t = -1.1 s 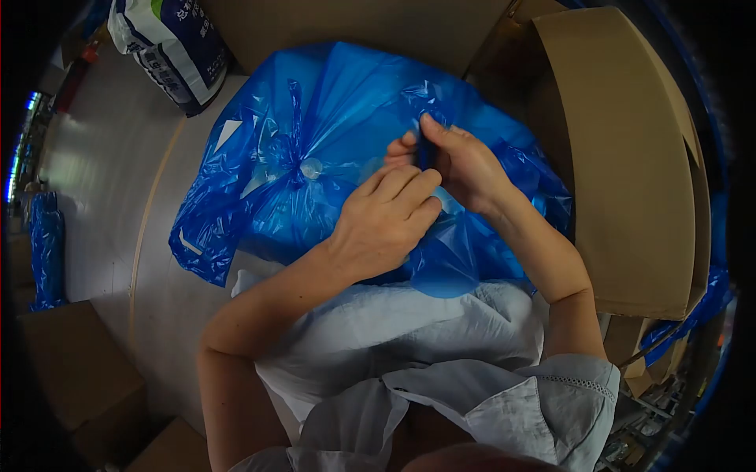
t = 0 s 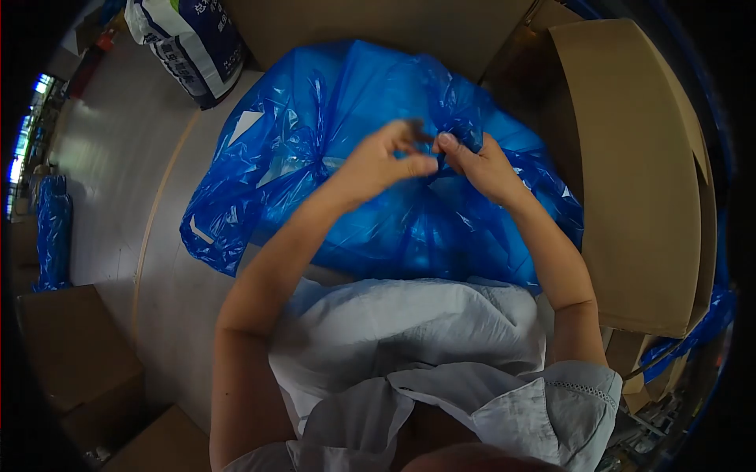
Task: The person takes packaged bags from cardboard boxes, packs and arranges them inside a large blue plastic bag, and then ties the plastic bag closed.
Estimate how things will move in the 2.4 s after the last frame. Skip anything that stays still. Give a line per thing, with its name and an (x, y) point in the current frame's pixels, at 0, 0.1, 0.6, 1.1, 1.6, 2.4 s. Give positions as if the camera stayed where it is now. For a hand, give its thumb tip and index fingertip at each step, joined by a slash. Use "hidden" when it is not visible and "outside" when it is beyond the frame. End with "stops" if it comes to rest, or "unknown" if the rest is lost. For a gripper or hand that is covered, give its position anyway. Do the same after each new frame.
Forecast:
large blue plastic bag: (380, 163) (380, 161) (379, 163) (355, 164) (374, 163) (380, 163)
left hand: (434, 148)/(433, 143) (436, 175)/(437, 177) (424, 174)/(427, 181) (430, 177)/(424, 184) (422, 163)/(424, 181) (427, 178)/(435, 150)
right hand: (436, 143)/(432, 156) (440, 135)/(434, 152) (454, 94)/(452, 112) (390, 121)/(397, 149) (424, 174)/(425, 159) (432, 172)/(431, 174)

